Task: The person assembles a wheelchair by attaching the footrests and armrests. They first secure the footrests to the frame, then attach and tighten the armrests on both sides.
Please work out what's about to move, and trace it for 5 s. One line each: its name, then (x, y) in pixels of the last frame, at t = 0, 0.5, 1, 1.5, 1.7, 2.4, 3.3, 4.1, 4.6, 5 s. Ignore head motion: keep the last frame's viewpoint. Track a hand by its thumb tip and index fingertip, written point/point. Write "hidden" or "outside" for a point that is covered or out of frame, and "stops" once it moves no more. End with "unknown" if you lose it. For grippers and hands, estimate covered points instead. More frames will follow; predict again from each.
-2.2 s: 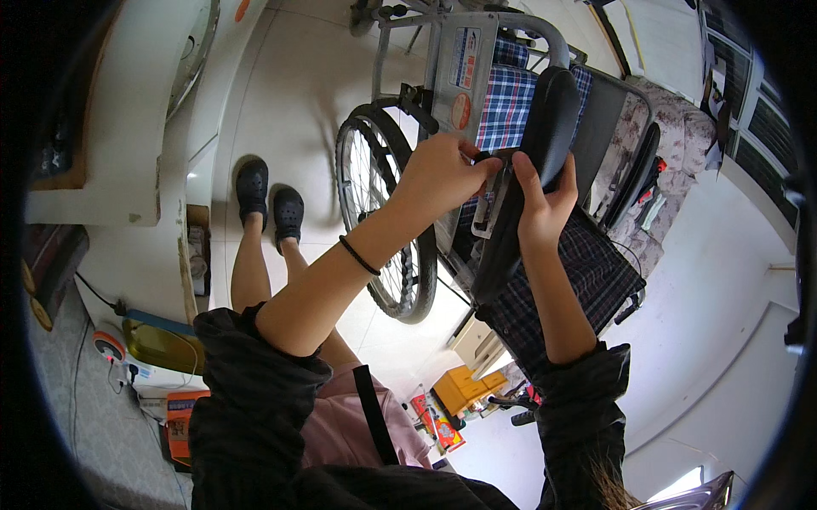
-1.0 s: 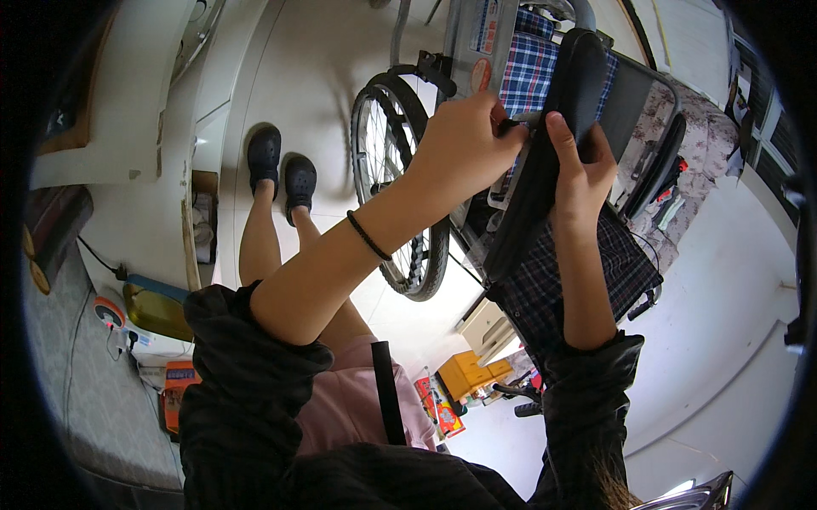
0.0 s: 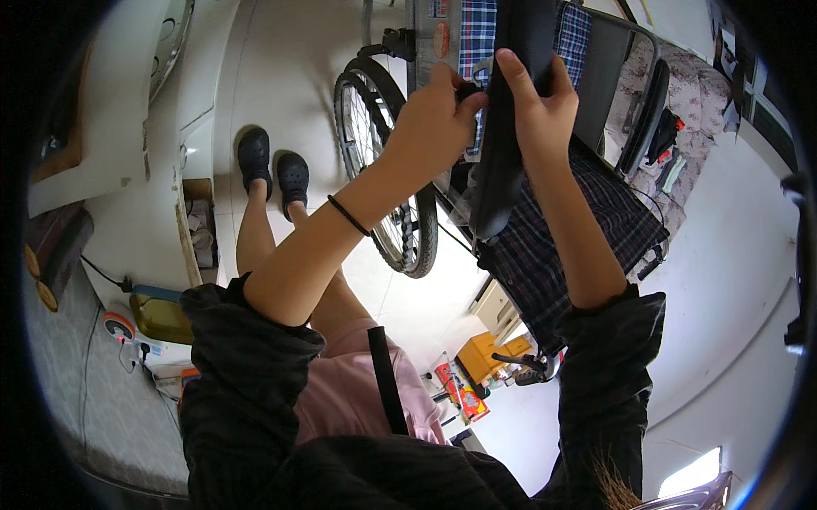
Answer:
black star knob screw: (468, 93) (467, 113) (469, 115) (471, 128) (470, 136) (461, 129) (469, 128) (465, 125) (465, 125) (470, 132)
left hand: (484, 96)/(458, 83) (475, 117)/(457, 104) (476, 122)/(460, 111) (477, 134)/(464, 125) (475, 144)/(462, 133) (468, 132)/(453, 126) (469, 109)/(462, 141) (475, 132)/(457, 128) (479, 134)/(455, 126) (477, 113)/(470, 143)
right hand: (501, 57)/(521, 52) (498, 55)/(518, 53) (508, 56)/(519, 53) (513, 61)/(522, 63) (512, 66)/(519, 67) (510, 68)/(520, 64) (507, 70)/(522, 64) (549, 100)/(510, 113) stops

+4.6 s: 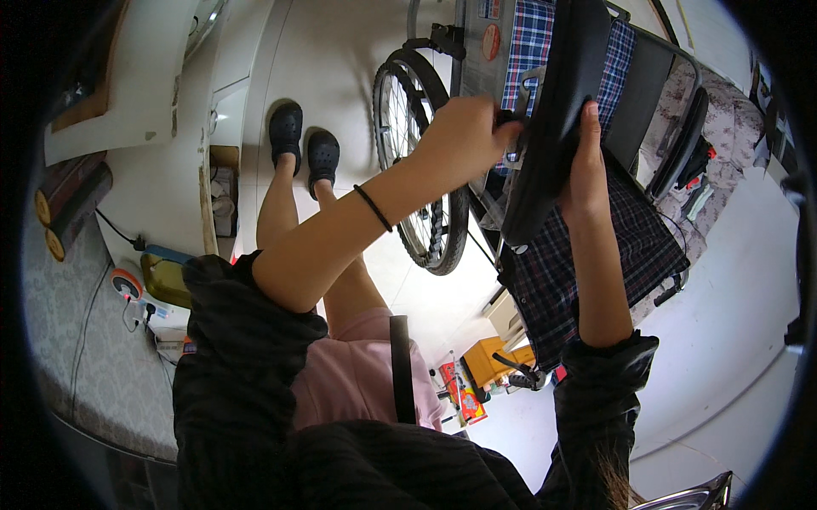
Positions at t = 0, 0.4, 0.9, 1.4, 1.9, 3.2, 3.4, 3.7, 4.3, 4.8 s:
black padded armrest: (557, 119) (557, 119) (558, 118) (559, 117) (562, 137) stops
left hand: (521, 133)/(497, 122) (521, 111)/(510, 141) (520, 125)/(502, 116) (523, 115)/(498, 131) (506, 133)/(495, 115) (587, 250)/(600, 231) (580, 229)/(593, 207) (559, 238)/(568, 215) (654, 252)/(627, 242) (644, 261)/(635, 266)
right hand: (594, 110)/(550, 117) (595, 109)/(548, 116) (593, 104)/(548, 117) (593, 105)/(552, 123) (604, 130)/(591, 122) (543, 392)/(542, 385) (557, 377)/(557, 370) (602, 344)/(601, 339) (668, 255)/(662, 250) (646, 154)/(638, 151)

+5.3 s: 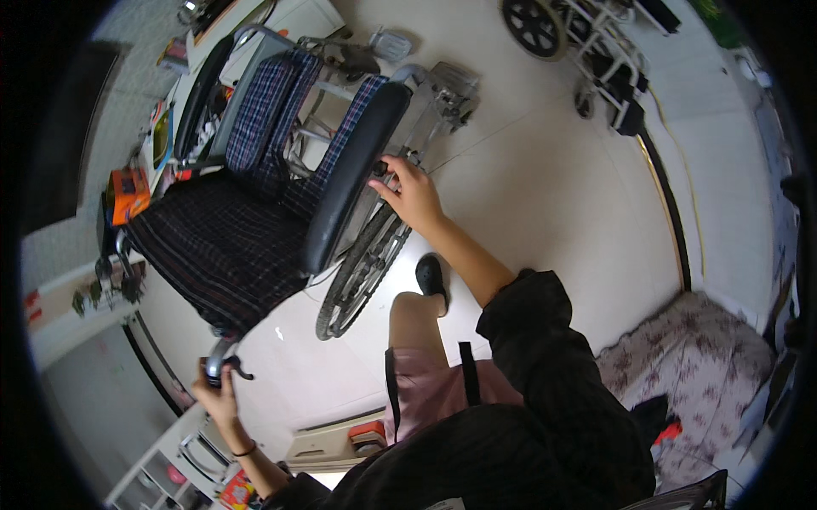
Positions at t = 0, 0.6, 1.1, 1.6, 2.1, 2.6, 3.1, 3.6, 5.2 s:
black padded armrest: (356, 166) (356, 166) (334, 170) (336, 170) (335, 170) (333, 168) (332, 168) (335, 170) (343, 173)
black star knob screw: (379, 168) (368, 141) (366, 135) (374, 143) (372, 146) (372, 149) (370, 152) (375, 149) hidden
left hand: (223, 362)/(210, 363) (260, 358)/(244, 384) (355, 182)/(315, 161) (369, 155)/(325, 144) (367, 159)/(337, 149) (363, 155)/(336, 150) (361, 153)/(335, 148) (366, 153)/(339, 150) (367, 156)/(336, 128)
right hand: (373, 183)/(384, 162) (361, 157)/(381, 139) (366, 155)/(380, 135) (373, 166)/(391, 140) (369, 167)/(385, 145) (369, 167)/(387, 146) (377, 164)/(380, 149) (377, 163)/(378, 143) (383, 147)/(397, 137)

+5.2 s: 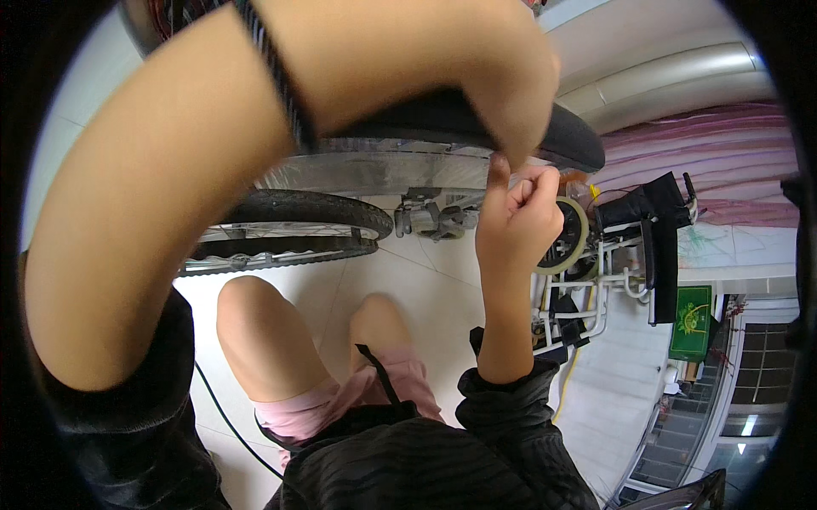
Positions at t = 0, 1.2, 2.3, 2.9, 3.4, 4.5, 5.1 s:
black padded armrest: (415, 117) (430, 100) (438, 100) (428, 98) (431, 97) (449, 88) (457, 87)
black star knob screw: hidden (494, 164) (498, 157) (489, 153) (488, 151) (482, 147) (475, 146)
left hand: (492, 142)/(502, 87) (552, 141)/(472, 148) (553, 142)/(473, 130) (540, 146)/(474, 116) (537, 142)/(467, 112) (464, 144)/(436, 61) (483, 130)/(429, 64)
right hand: (494, 161)/(518, 175) (514, 155)/(477, 185) (475, 156)/(509, 161) (464, 155)/(494, 168) (469, 154)/(493, 170) (469, 148)/(483, 171) (469, 139)/(450, 166)

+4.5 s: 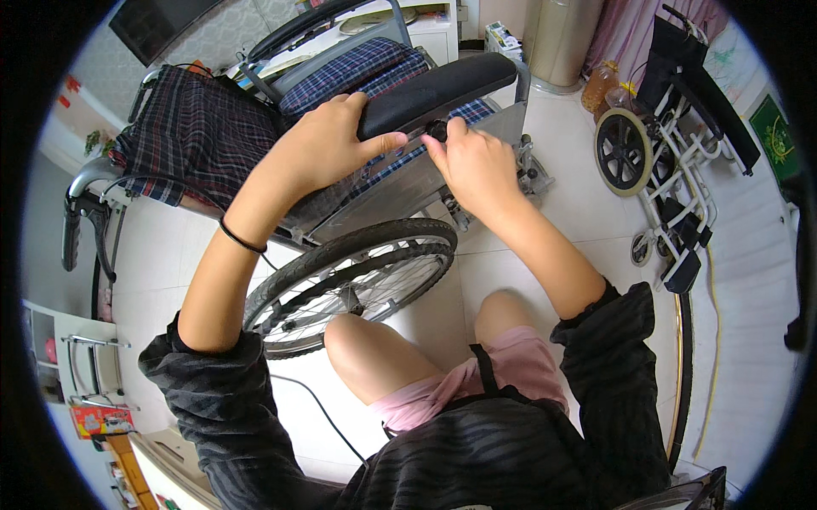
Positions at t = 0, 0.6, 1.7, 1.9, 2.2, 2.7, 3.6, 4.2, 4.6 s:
black padded armrest: (389, 112) (390, 109) (386, 112) (384, 115) (388, 115) (379, 131) (383, 121) stops
left hand: (406, 141)/(361, 108) (406, 125)/(355, 115) (402, 130)/(354, 123) (384, 147)/(333, 133) (383, 144)/(332, 135) (142, 245)/(117, 252) (247, 171)/(153, 198) (218, 188)/(155, 206) (344, 127)/(327, 137)
right hand: (425, 138)/(456, 144) (419, 133)/(434, 158) (425, 127)/(448, 146) (429, 128)/(447, 157) (426, 133)/(449, 157) (418, 145)/(452, 151) (418, 137)/(432, 124) (424, 143)/(450, 150) (437, 117)/(432, 153)

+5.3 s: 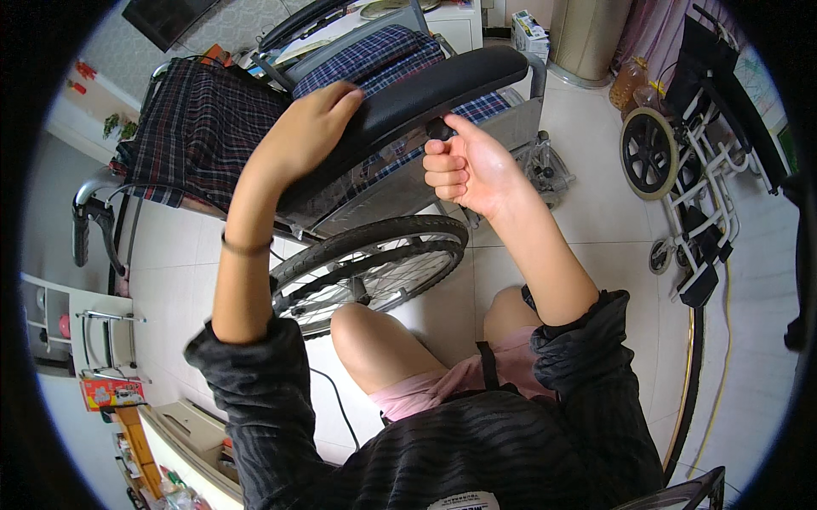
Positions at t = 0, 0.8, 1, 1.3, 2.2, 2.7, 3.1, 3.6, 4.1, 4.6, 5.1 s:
left hand: (356, 93)/(358, 95) (426, 79)/(409, 129) (423, 84)/(401, 128) (425, 80)/(404, 122) (428, 109)/(384, 95) (428, 109)/(386, 96) (428, 108)/(388, 97) (424, 119)/(389, 92) (410, 125)/(385, 82) stops
right hand: (444, 114)/(444, 149) (440, 121)/(433, 159) (427, 126)/(431, 161) (428, 126)/(434, 167) (431, 124)/(429, 157) (437, 120)/(428, 160) (434, 128)/(435, 157) (421, 146)/(446, 154) (434, 129)/(432, 156) (432, 130)/(441, 153) (441, 125)/(436, 152)

